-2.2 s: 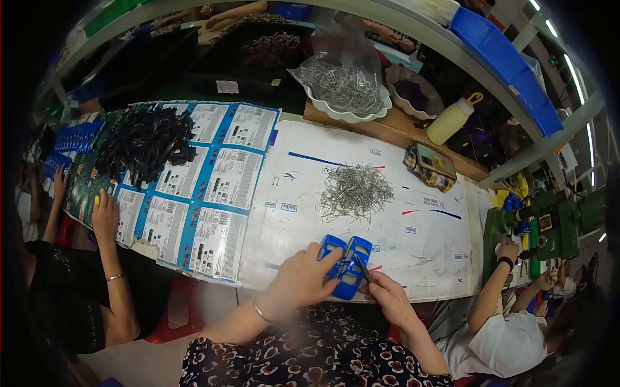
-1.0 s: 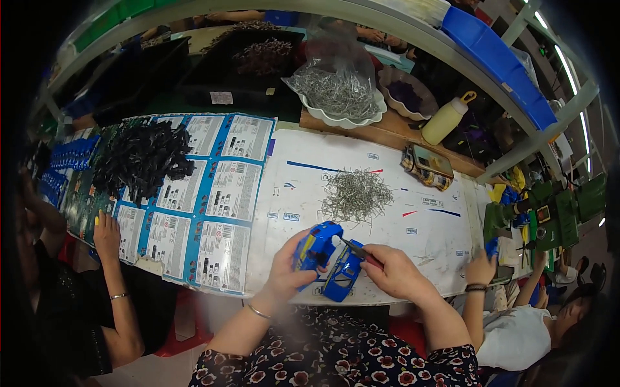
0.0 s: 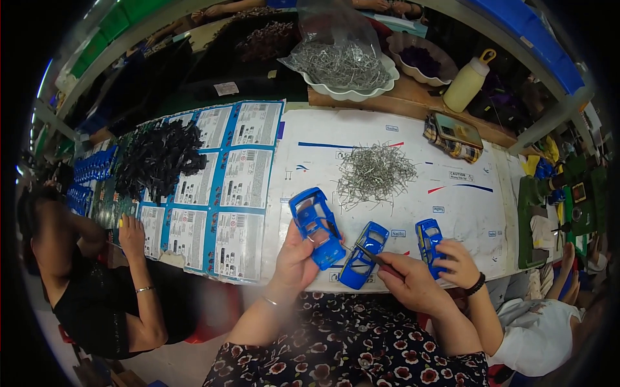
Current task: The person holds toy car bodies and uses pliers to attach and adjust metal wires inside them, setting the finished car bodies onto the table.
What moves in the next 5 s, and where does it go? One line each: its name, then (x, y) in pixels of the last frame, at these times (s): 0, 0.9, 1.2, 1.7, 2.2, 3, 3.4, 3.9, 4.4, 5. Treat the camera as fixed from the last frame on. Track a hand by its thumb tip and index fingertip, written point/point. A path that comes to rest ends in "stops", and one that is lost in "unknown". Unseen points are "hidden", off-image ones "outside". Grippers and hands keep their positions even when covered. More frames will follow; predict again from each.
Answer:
red-handled pliers: (376, 259) (357, 263) (353, 264) (352, 266) (352, 264) (346, 254) (345, 250) (353, 252) (351, 246) (344, 250)
left hand: (310, 239)/(312, 207) (298, 260)/(313, 213) (329, 251)/(317, 217) (323, 244)/(317, 222) (324, 246)/(319, 223) (323, 254)/(318, 221) (325, 253)/(322, 218) (326, 250)/(318, 219) (321, 241)/(309, 223) (321, 250)/(305, 221)
right hand: (380, 275)/(376, 260) (363, 282)/(367, 266) (361, 283)/(365, 269) (362, 287)/(366, 270) (365, 284)/(366, 264) (367, 269)/(362, 253) (365, 261)/(366, 253) (363, 268)/(367, 254) (356, 262)/(366, 254) (349, 267)/(359, 258)

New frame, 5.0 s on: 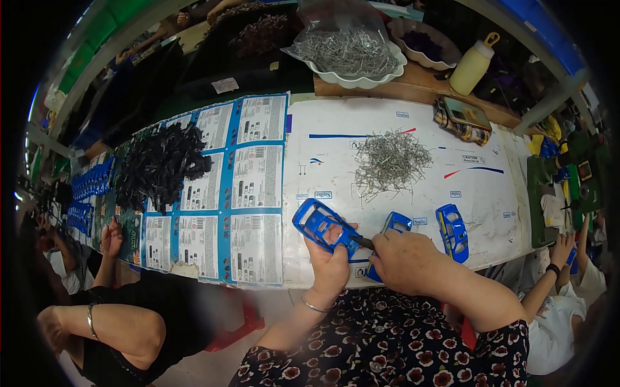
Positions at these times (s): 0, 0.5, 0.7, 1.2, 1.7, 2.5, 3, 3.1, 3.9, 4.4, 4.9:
red-handled pliers: (367, 244) (366, 247) (370, 246) (365, 246) (366, 246) (376, 244) (425, 198) (422, 193) (402, 230) (389, 250) (391, 250)
blue toy car body: (326, 228) (321, 229) (319, 229) (317, 228) (315, 222) (335, 227) (247, 208) (108, 238) stops
blue toy car body: (391, 240) (391, 240) (391, 240) (391, 240) (391, 240) (391, 240) (391, 240) (391, 240) (358, 242) (338, 244) (340, 241)
left hand: (341, 246)/(323, 217) (344, 245)/(323, 217) (343, 245)/(324, 218) (345, 246)/(329, 218) (347, 244)/(334, 215) (345, 243)/(329, 213) (258, 222)/(237, 198) (310, 232)/(297, 205) (364, 264)/(352, 210) (328, 251)/(339, 209) (325, 248)/(342, 209)
right hand: (374, 261)/(383, 251) (370, 264)/(381, 257) (376, 264)/(387, 256) (385, 265)/(383, 248) (389, 259)/(389, 249) (392, 259)/(390, 241) (432, 215)/(436, 204) (431, 211)/(433, 199) (409, 243)/(412, 236) (395, 269)/(395, 256) (397, 266)/(394, 253)

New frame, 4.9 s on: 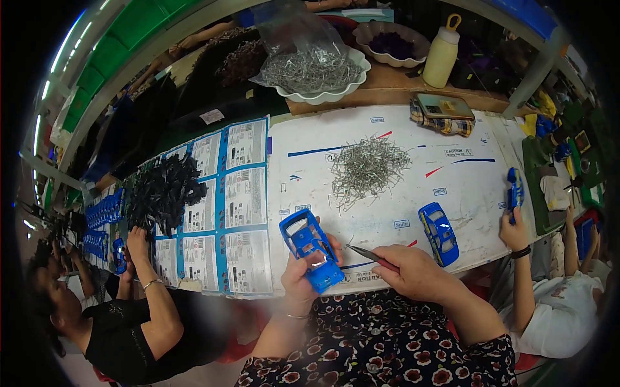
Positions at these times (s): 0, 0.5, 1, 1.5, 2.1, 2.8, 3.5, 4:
red-handled pliers: (371, 255) (359, 263) (353, 267) (348, 267) (349, 268) (349, 267) (347, 257) (339, 251)
blue toy car body: (311, 251) (302, 244) (298, 249) (296, 252) (294, 253) (299, 253) (305, 244) (310, 244)
left hand: (299, 257)/(318, 220) (297, 261)/(296, 215) (293, 274)/(300, 225) (316, 276)/(282, 220) (316, 277)/(283, 220) (318, 263)/(293, 222) (321, 252)/(315, 232) (324, 254)/(320, 233)
right hand: (378, 271)/(375, 258) (368, 279)/(370, 268) (367, 282)/(364, 269) (364, 282)/(364, 269) (366, 283)/(360, 266) (368, 283)/(362, 266) (373, 272)/(364, 253) (365, 261)/(362, 251)

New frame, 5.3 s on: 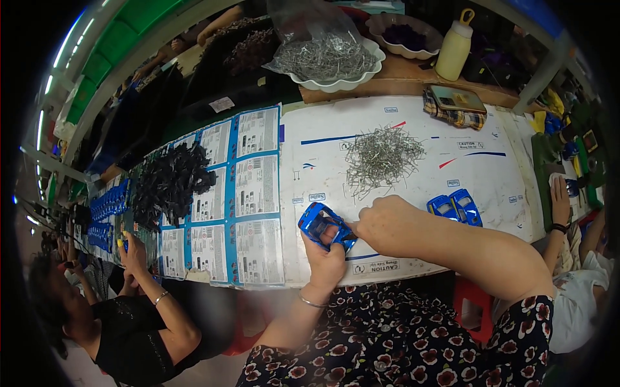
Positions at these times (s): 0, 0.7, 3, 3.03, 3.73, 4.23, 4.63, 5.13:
red-handled pliers: (349, 225) (397, 229) (412, 200) (412, 198) (405, 214) (393, 235) (390, 231) (385, 232)
blue toy car body: (327, 229) (291, 229) (217, 219) stops
blue toy car body: (444, 212) (444, 212) (319, 227) (320, 227) (342, 229) (348, 230) (318, 222) (332, 207)
left hand: (335, 243)/(320, 213) (313, 222)/(298, 206) (322, 241)/(320, 205) (322, 242)/(321, 207) (351, 251)/(345, 200) (352, 249)/(349, 206) (308, 231)/(327, 199) (325, 211)/(331, 190)
right hand: (372, 234)/(369, 230) (407, 249)/(404, 229) (420, 214)/(423, 203) (419, 213)/(422, 201) (411, 230)/(410, 219) (398, 249)/(395, 237) (394, 251)/(392, 232) (389, 250)/(387, 239)

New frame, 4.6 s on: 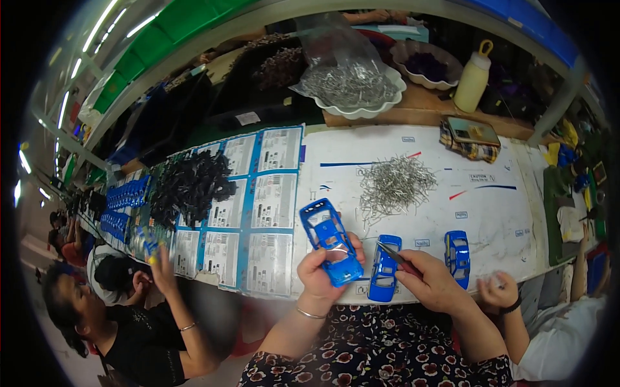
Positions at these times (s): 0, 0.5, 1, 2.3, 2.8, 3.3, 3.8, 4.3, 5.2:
red-handled pliers: (397, 257) (393, 257) (397, 262) (375, 263) (376, 262) (378, 263) (374, 275) (367, 277) (367, 275)
blue toy car body: (330, 242) (343, 230) (344, 224) (320, 231) (328, 237) (331, 240) (326, 241) (324, 249) (327, 250)
left hand: (320, 249)/(342, 221) (338, 232)/(346, 213) (339, 229)/(346, 202) (303, 233)/(328, 208) (306, 237)/(338, 219) (314, 241)/(341, 221) (320, 259)/(317, 210) (333, 280)/(322, 222) (341, 280)/(326, 225)
right hand: (399, 276)/(399, 258) (394, 275)/(394, 264) (400, 280)/(400, 271) (380, 280)/(378, 274) (380, 279)/(377, 272) (384, 279)/(381, 273) (383, 293)/(382, 280) (382, 294)/(381, 277) (386, 293)/(382, 274)

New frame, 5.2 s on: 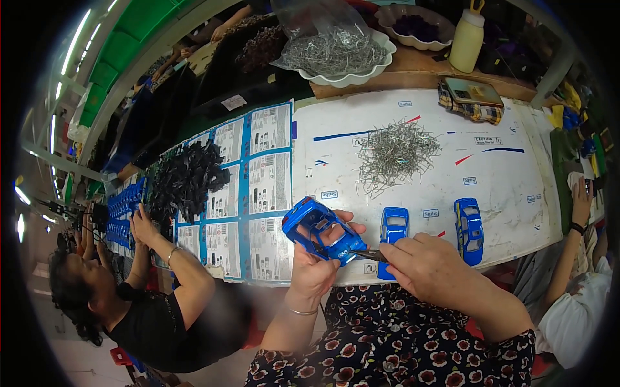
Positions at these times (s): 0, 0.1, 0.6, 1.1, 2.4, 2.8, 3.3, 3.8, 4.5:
red-handled pliers: (372, 254) (372, 255) (369, 254) (369, 242) (371, 239) (372, 241) (374, 244) (491, 204) (419, 209)
blue toy car body: (324, 232) (323, 232) (321, 238) (324, 228) (341, 222) (356, 230) (341, 220) (251, 211) (252, 217)
blue toy car body: (393, 241) (393, 241) (393, 241) (393, 241) (393, 241) (393, 241) (393, 241) (393, 241) (376, 232)
blue toy car body: (469, 230) (469, 230) (469, 230) (469, 230) (469, 230) (469, 230) (469, 230) (469, 230) (399, 238)
left hand: (344, 262)/(322, 204) (344, 261)/(320, 203) (339, 253)/(316, 207) (344, 237)/(323, 208) (347, 248)/(329, 205) (355, 254)/(342, 208) (348, 248)/(331, 205) (263, 225)/(238, 208) (392, 236)/(383, 207)
right hand: (394, 271)/(388, 252) (395, 271)/(389, 251) (396, 271)/(389, 251) (390, 259)/(387, 240) (391, 255)/(389, 239) (398, 258)/(396, 246) (393, 260)/(396, 247) (485, 221)/(493, 204) (411, 223)/(416, 214)

